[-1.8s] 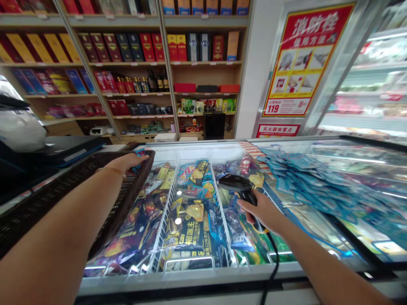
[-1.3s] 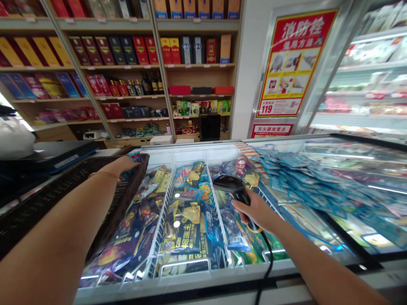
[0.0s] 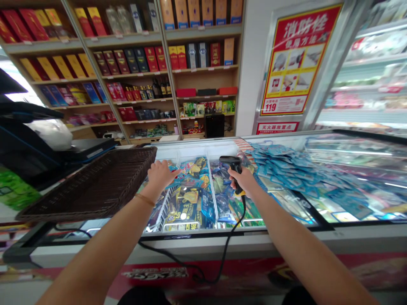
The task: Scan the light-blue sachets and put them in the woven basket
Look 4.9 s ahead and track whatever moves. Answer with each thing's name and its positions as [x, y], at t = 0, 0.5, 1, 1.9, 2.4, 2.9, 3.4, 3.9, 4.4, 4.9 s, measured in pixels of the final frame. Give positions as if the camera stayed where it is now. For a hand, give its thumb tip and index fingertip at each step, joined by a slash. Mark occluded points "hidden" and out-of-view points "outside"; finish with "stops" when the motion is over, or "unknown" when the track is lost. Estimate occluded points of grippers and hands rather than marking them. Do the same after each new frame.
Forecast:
black handheld barcode scanner: [233, 169] [233, 171] [231, 169] [229, 169] [283, 164] [356, 162] [273, 159] [240, 167] [244, 168] [244, 168]
light-blue sachet: hidden [169, 161] [203, 156] [202, 157] [230, 153] hidden hidden hidden hidden hidden
light-blue sachet: hidden hidden hidden hidden hidden hidden hidden hidden [202, 165] [215, 169]
left hand: [181, 171]/[166, 167] [169, 168]/[169, 166] [204, 159]/[202, 161] [203, 160]/[202, 160] [227, 156]/[224, 156] unknown
right hand: [227, 171]/[231, 171] [227, 171]/[230, 172] [225, 174]/[229, 175] [224, 176]/[227, 176] [272, 166]/[277, 168] [335, 161]/[344, 165] [263, 162]/[267, 163] [232, 171]/[237, 171] [235, 171]/[242, 172] [235, 171]/[241, 172]

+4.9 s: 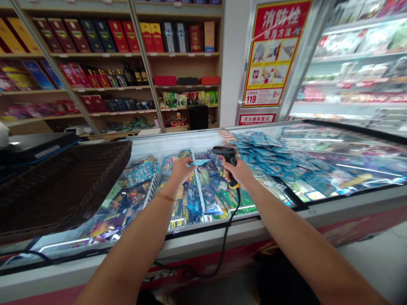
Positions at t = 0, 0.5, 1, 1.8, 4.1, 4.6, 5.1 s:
black handheld barcode scanner: [228, 158] [228, 160] [225, 162] [220, 165] [218, 161] stops
light-blue sachet: [199, 162] [195, 161] [189, 157] [184, 153] hidden hidden hidden
light-blue sachet: hidden hidden hidden hidden hidden [149, 173] [183, 156]
left hand: [195, 167]/[194, 167] [189, 156]/[188, 157] [194, 159]/[186, 159] [186, 157]/[183, 156] unknown
right hand: [220, 162]/[226, 163] [220, 163]/[225, 165] [217, 167]/[223, 166] [215, 173]/[219, 172] [211, 164]/[216, 164] stops

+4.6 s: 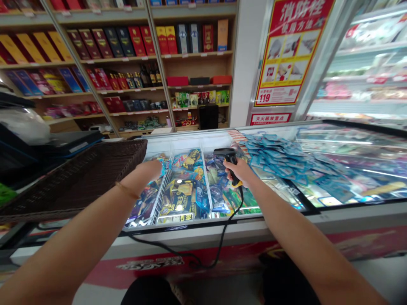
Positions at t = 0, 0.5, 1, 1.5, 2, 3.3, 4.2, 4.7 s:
black handheld barcode scanner: [229, 160] [228, 160] [223, 164] [222, 163] [227, 160] [322, 152] [233, 162] [234, 163]
light-blue sachet: [162, 169] [193, 154] [191, 150] [192, 150] [191, 149] [280, 137] hidden hidden
left hand: [158, 177]/[159, 174] [200, 160]/[194, 155] [193, 157]/[188, 157] [193, 157]/[190, 156] [191, 156]/[188, 157] [271, 139]/[269, 138] [167, 167]/[151, 159] unknown
right hand: [222, 163]/[227, 164] [220, 163]/[226, 164] [215, 170]/[221, 170] [216, 170]/[220, 170] [221, 165]/[226, 165] [307, 152]/[312, 154] [225, 163]/[230, 165] [225, 165]/[232, 167]

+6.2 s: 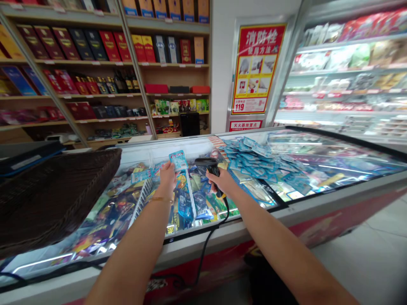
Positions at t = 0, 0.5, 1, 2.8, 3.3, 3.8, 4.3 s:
black handheld barcode scanner: [211, 170] [269, 151] [295, 150] [212, 165] [209, 169] [221, 161] [285, 145]
light-blue sachet: [178, 160] [222, 144] [255, 144] [256, 148] [256, 148] [256, 148] hidden
light-blue sachet: [141, 175] [141, 175] [141, 175] [180, 157] [179, 158] [186, 152] [246, 134]
left hand: [176, 162]/[175, 160] [215, 146]/[213, 143] [244, 139]/[246, 137] [180, 163]/[178, 162] [179, 164]/[177, 162] [184, 158]/[183, 157] [245, 140]/[244, 140]
right hand: [206, 175]/[209, 175] [259, 154]/[263, 155] [283, 151]/[288, 153] [206, 172]/[211, 171] [204, 175]/[208, 175] [214, 165]/[219, 165] [274, 146]/[279, 147]

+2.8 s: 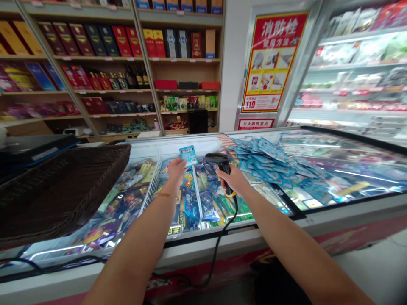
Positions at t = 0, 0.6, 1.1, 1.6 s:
black handheld barcode scanner: [221, 165] [218, 169] [231, 161] [307, 148]
light-blue sachet: [188, 155] [187, 156] [194, 150] [260, 133]
left hand: [187, 161]/[186, 159] [187, 161]/[184, 159] [192, 156]/[191, 155] [258, 140]/[256, 139]
right hand: [215, 172]/[220, 171] [213, 176]/[217, 175] [224, 165]/[229, 166] [293, 147]/[298, 150]

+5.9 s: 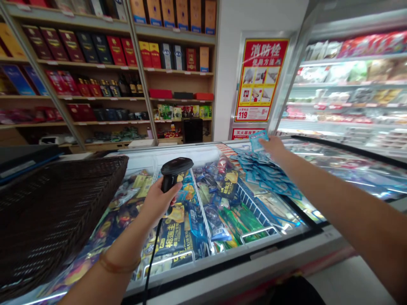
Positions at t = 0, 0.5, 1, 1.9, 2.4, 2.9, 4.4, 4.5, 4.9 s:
black handheld barcode scanner: [173, 174] [180, 183] [184, 182] [186, 184] [186, 184] [70, 183] [174, 180] [173, 180] [181, 178]
light-blue sachet: [258, 140] [210, 162] [205, 165] [203, 165] [203, 165] [150, 165] hidden hidden hidden
light-blue sachet: hidden hidden hidden hidden hidden hidden [279, 161] [278, 158] [225, 157]
left hand: [184, 184]/[174, 186] [191, 196]/[183, 189] [195, 196]/[186, 190] [196, 199]/[187, 197] [198, 198]/[187, 196] [101, 177]/[82, 187] [190, 183]/[177, 186] [189, 182]/[176, 186] [195, 186]/[183, 186]
right hand: [252, 140]/[251, 142] [210, 162]/[212, 161] [206, 165]/[209, 167] [204, 164]/[207, 166] [204, 165]/[208, 167] [153, 165]/[155, 163] [278, 166]/[288, 162] [278, 160]/[288, 156] [222, 159]/[226, 157]

